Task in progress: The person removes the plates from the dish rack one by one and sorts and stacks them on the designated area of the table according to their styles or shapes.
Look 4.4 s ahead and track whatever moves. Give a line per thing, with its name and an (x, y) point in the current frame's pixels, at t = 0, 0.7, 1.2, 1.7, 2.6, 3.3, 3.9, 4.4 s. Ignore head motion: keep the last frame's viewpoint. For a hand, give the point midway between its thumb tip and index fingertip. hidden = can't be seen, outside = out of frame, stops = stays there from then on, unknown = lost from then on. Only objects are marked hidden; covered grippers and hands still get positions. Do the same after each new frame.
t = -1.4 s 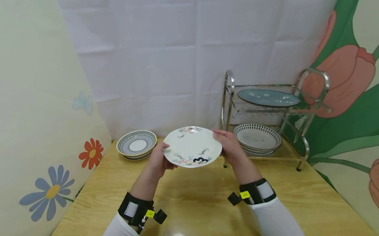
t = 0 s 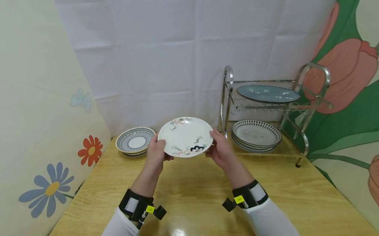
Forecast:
white floral plate: (185, 137) (155, 130) (136, 133) (134, 138) stops
left hand: (172, 136) (145, 136) (126, 138) (125, 143) (123, 146) (126, 147) (129, 142) (158, 134)
right hand: (216, 129) (184, 143) (167, 163) (161, 171) (163, 175) (163, 174) (173, 158) (186, 125)

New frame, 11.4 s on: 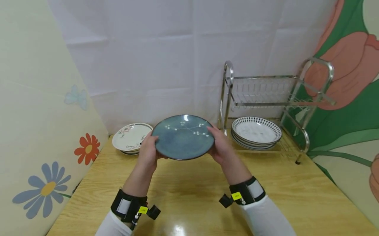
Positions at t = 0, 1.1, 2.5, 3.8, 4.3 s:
blue plate with white blossoms: (183, 137) (159, 124) (130, 136) stops
left hand: (167, 133) (145, 128) (119, 139) (118, 143) (116, 142)
right hand: (214, 124) (191, 140) (190, 143) (183, 152) (180, 156)

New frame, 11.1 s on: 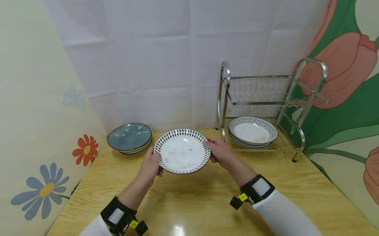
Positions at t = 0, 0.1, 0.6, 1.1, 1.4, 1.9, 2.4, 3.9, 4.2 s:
white plate with black dashed rim: (182, 151) (180, 148) (158, 129) (135, 127) (130, 130) (128, 132) stops
left hand: (167, 150) (165, 148) (146, 134) (124, 133) (121, 136) (120, 137) (120, 139) (118, 142) (113, 136)
right hand: (210, 140) (207, 138) (186, 138) (159, 160) (152, 173) (150, 179) (150, 180) (150, 183) (158, 173)

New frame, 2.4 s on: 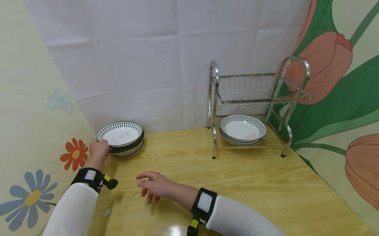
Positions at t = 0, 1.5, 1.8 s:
left hand: (111, 142) (108, 145) (103, 139)
right hand: (143, 182) (142, 185) (150, 174)

